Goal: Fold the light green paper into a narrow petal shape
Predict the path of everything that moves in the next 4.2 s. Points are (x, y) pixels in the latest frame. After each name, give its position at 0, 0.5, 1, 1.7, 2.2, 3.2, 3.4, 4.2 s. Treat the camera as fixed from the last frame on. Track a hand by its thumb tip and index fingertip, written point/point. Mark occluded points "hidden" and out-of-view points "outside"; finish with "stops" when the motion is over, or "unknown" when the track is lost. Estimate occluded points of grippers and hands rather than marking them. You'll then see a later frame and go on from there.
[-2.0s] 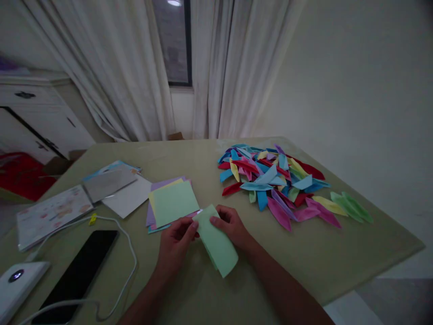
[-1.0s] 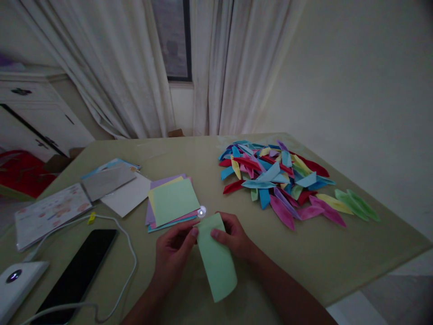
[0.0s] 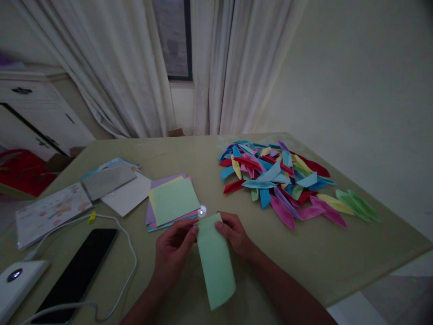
light green paper sheet: (216, 260) (210, 265) (214, 263) (198, 238) (181, 223) (213, 218) (214, 218) (206, 216)
left hand: (197, 227)/(196, 222) (203, 228)/(202, 217) (201, 224)/(198, 230) (183, 214)/(180, 218) (156, 206)/(155, 212) (189, 218)/(186, 206) (193, 219)/(192, 215) (187, 215)/(185, 212)
right hand: (214, 222)/(211, 231) (206, 228)/(219, 240) (203, 235)/(218, 244) (207, 232)/(223, 241) (216, 213)/(210, 208) (227, 204)/(225, 201) (227, 203)/(225, 200) (227, 205)/(233, 201)

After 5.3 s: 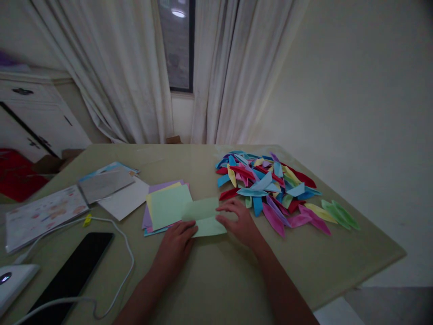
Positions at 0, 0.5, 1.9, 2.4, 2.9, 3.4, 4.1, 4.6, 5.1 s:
light green paper sheet: (204, 218) (204, 221) (207, 224) (204, 223) (204, 221) (187, 223) (197, 226) (198, 225) (196, 230)
left hand: (191, 235)/(198, 228) (195, 227)/(196, 230) (194, 233)/(195, 232) (202, 256)/(200, 237) (194, 255)/(202, 238) (186, 261)/(186, 239) (182, 269)/(189, 245) (192, 250)/(197, 237) (195, 261)/(207, 245)
right hand: (217, 216)/(216, 210) (211, 227)/(214, 234) (216, 227)/(222, 229) (217, 226)/(222, 229) (205, 251)/(196, 238) (219, 259)/(219, 239) (202, 268)/(196, 244) (203, 238)/(203, 221) (205, 244)/(198, 230)

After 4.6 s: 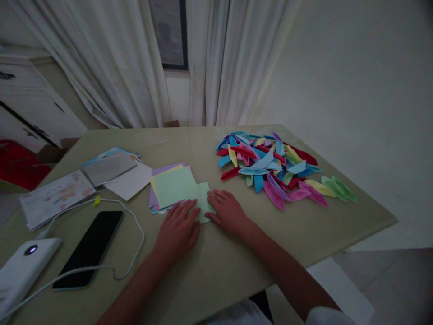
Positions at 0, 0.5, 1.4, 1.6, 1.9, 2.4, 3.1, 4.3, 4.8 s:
light green paper sheet: (202, 202) (199, 207) (204, 215) stops
left hand: (197, 223)/(201, 212) (200, 233)/(210, 219) (203, 231)/(204, 209) (198, 222)/(199, 217) (195, 217)/(197, 213) (199, 226)/(200, 214) (201, 232)/(200, 216) (192, 235)/(201, 219) (190, 222)/(196, 222)
right hand: (206, 214)/(205, 199) (208, 219)/(201, 206) (210, 232)/(202, 209) (211, 233)/(203, 213) (211, 216)/(209, 216) (212, 211)/(213, 212) (217, 210)/(221, 209) (216, 236)/(209, 218) (208, 221)/(206, 220)

